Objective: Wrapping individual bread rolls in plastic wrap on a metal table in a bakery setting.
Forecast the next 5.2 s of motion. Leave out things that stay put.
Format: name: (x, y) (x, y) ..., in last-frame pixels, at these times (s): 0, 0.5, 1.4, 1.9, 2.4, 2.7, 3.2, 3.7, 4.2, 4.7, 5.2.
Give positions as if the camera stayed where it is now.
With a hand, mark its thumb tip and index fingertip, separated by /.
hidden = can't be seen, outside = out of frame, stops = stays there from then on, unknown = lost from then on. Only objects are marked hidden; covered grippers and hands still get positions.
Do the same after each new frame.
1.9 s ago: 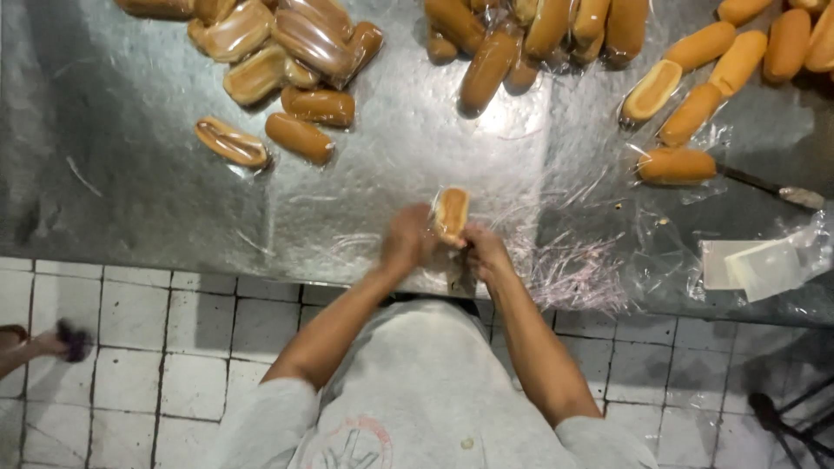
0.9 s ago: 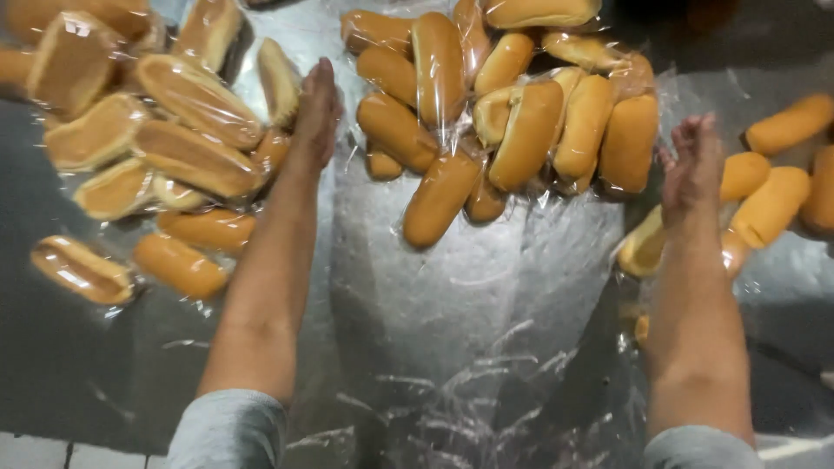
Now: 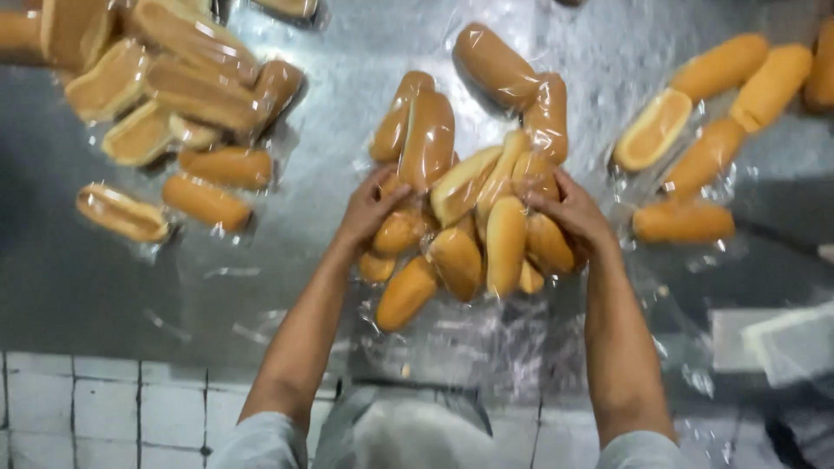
bunch of bagged bread rolls: (482, 208) (507, 228) stops
golden bread roll in plastic: (455, 261) (424, 323) outside outside outside outside outside outside (334, 440) (363, 352) (24, 153)
golden bread roll in plastic: (407, 292) (384, 355) stops
pale-sided bread roll in plastic: (465, 185) (467, 196) (467, 196) (467, 196) (467, 196) (467, 196) (467, 196) (467, 196) (467, 196) (467, 196) (453, 201)
long bread roll in plastic: (427, 138) (415, 167) stops
golden bread roll in plastic: (403, 228) (394, 247) stops
light bread roll in plastic: (377, 264) (367, 284) stops
left hand: (411, 193)/(393, 170) (375, 337)/(372, 319) (354, 465)/(352, 452) (403, 451)/(388, 441) (398, 421)/(391, 411) (375, 390)/(375, 382) (401, 388)/(394, 389) (411, 430)/(407, 403) (370, 331)/(369, 328) (390, 368)/(392, 338) (315, 299)/(302, 276)
right hand: (516, 205)/(548, 165) (437, 332)/(461, 301) (387, 460)/(386, 455) (441, 450)/(439, 453) (452, 412)/(453, 411) (431, 408)/(430, 405) (422, 419)/(423, 409) (423, 426)/(435, 421) (423, 346)/(429, 334) (410, 348)/(411, 341) (442, 235)/(436, 242)

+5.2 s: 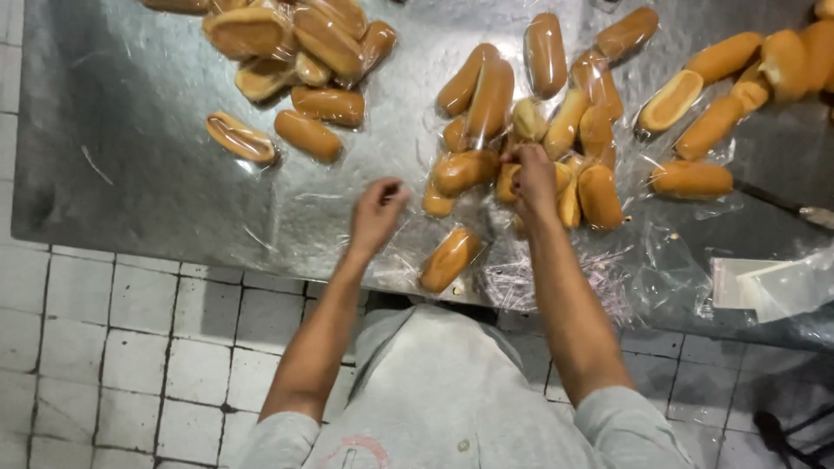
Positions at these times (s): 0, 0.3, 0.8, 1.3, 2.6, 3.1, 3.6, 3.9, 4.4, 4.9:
golden bread roll in plastic: (448, 259) (448, 259) (448, 259) (448, 259) (448, 259) (448, 261) (471, 234) (498, 251) (547, 252) (513, 265)
pale-sided bread roll in plastic: (528, 122) (485, 211) (522, 240) (526, 262) (466, 201) (348, 96) (279, 61) stops
left hand: (409, 196)/(398, 178) (491, 246)/(498, 190) (508, 246)/(509, 236) (519, 262)/(518, 260) (459, 228)/(451, 216) (345, 134)/(326, 127) (473, 259)/(487, 216) (494, 276)/(510, 221) (522, 246)/(521, 238) (507, 271)/(513, 255)
right hand: (517, 149)/(510, 156) (534, 203)/(538, 193) (529, 253)/(534, 244) (554, 278)/(553, 276) (486, 230)/(499, 221) (480, 266)/(457, 234) (498, 233)/(489, 199) (520, 241)/(520, 230) (551, 252)/(549, 246) (498, 280)/(507, 275)

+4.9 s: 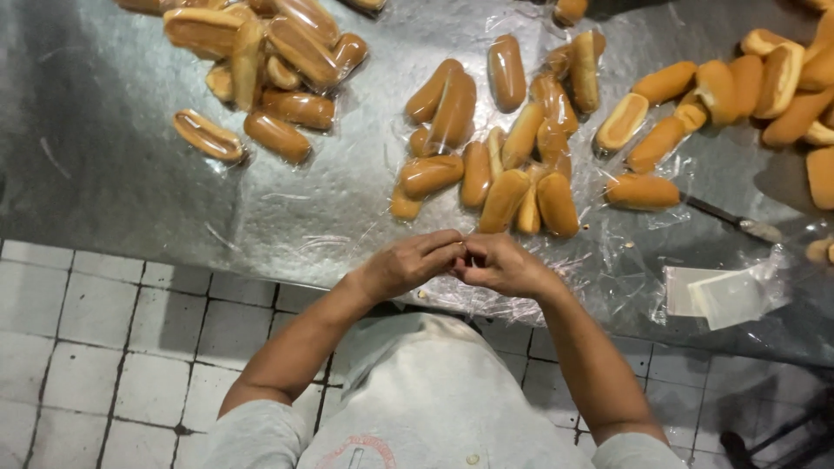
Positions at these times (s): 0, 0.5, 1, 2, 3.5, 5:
golden bread roll in plastic: (463, 254) (425, 243) (421, 238) (409, 220) hidden hidden
long bread roll in plastic: (453, 111) (453, 111) (453, 111) (453, 111) (465, 242) (443, 245)
left hand: (460, 263)/(465, 247) (431, 209)/(426, 209) (418, 209)/(419, 205) (398, 235)/(400, 218) (456, 241)/(457, 239) (431, 270)/(428, 259)
right hand: (453, 274)/(462, 269) (468, 261)/(479, 206) (455, 225)/(457, 225) (440, 210)/(442, 209) (487, 261)/(490, 253) (451, 277)/(469, 263)

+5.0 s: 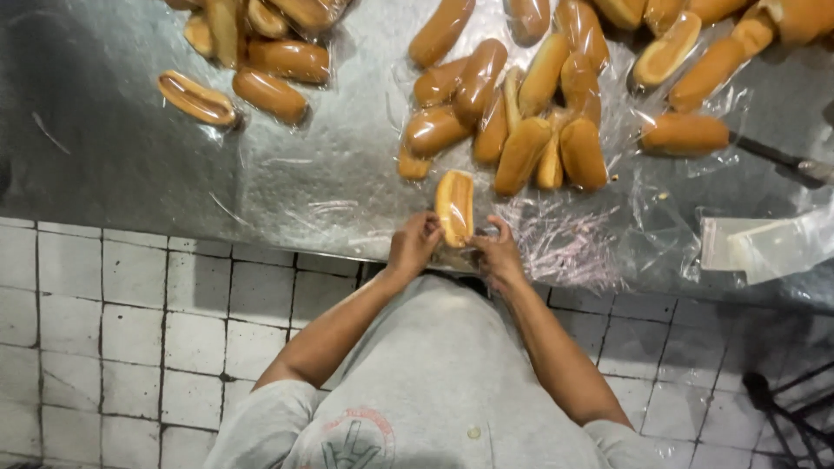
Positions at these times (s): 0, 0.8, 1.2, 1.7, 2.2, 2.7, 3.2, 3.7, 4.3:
long bread roll in plastic: (455, 207) (326, 108) stops
golden bread roll in plastic: (480, 78) (437, 123) (444, 188) (499, 207) (492, 228) (480, 196) (476, 202) (490, 214) (475, 177)
left hand: (443, 232)/(439, 221) (406, 130)/(398, 119) (451, 211)/(460, 158) (483, 206)/(480, 197) (487, 238)/(492, 226) (486, 237)/(482, 229) (477, 215)/(475, 212) (471, 200)/(465, 196) (455, 192)/(446, 190)
right hand: (464, 239)/(483, 223) (431, 143)/(464, 119) (474, 179)/(476, 168) (525, 215)/(528, 204) (471, 248)/(485, 244) (490, 228)/(491, 208) (474, 225)/(483, 222) (622, 227)/(625, 234) (486, 208)/(492, 201)

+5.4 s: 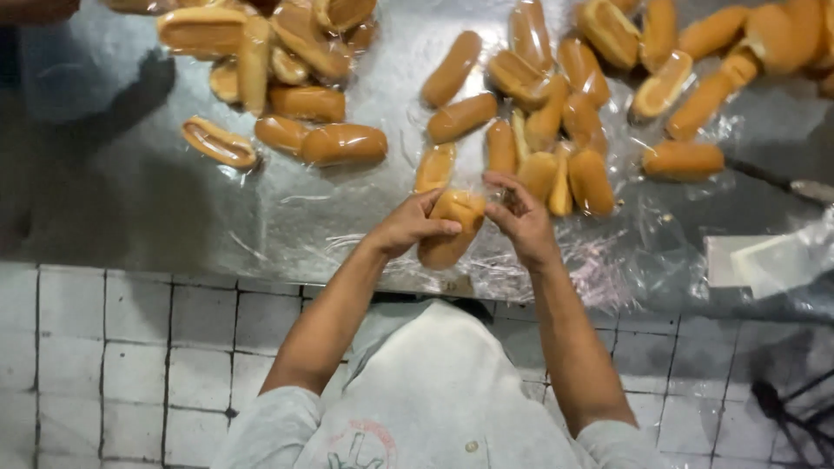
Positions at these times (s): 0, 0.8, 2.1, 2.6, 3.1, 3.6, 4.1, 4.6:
golden bread roll in plastic: (451, 228) (510, 328) (547, 323) (525, 280) (477, 250) (269, 16) stops
light bread roll in plastic: (434, 169) (434, 169) (434, 169) (434, 169) (434, 169) (426, 183) (477, 242) (536, 306)
left hand: (459, 229)/(463, 197) (485, 278)/(496, 234) (504, 265)/(495, 265) (492, 202)/(490, 201) (447, 251)/(445, 235) (372, 187)/(368, 183) (468, 236)/(470, 193) (507, 262)/(504, 263)
right hand: (485, 209)/(494, 187) (514, 279)/(517, 273) (503, 276)/(515, 279) (543, 218)/(543, 213) (481, 256)/(481, 260) (423, 206)/(436, 210) (497, 216)/(503, 208) (536, 280)/(535, 274)

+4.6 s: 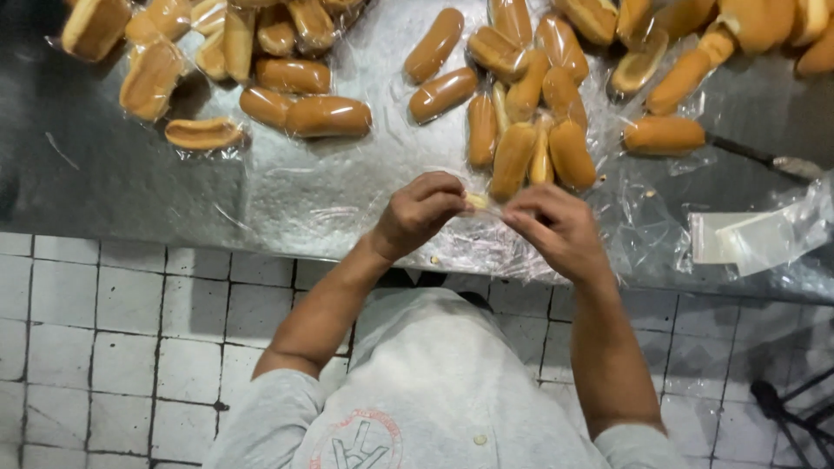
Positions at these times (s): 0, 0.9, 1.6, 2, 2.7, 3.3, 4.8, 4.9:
light bread roll in plastic: (476, 205) (447, 198) (345, 120) outside hidden hidden hidden hidden
brown bread roll in plastic: hidden (375, 52) (375, 52) (392, 38) (473, 188) (467, 226) (437, 200) (439, 175)
left hand: (470, 203)/(467, 204) (449, 161)/(447, 158) (336, 145)/(327, 130) (328, 120)/(324, 113) (455, 197)/(456, 185) (473, 230)/(470, 212) (441, 150)/(438, 150) (440, 142)/(437, 143)
right hand: (499, 221)/(498, 215) (492, 177)/(492, 181) (441, 122)/(450, 127) (385, 48)/(390, 47) (494, 211)/(490, 204) (464, 243)/(476, 237) (480, 173)/(479, 167) (476, 164)/(476, 163)

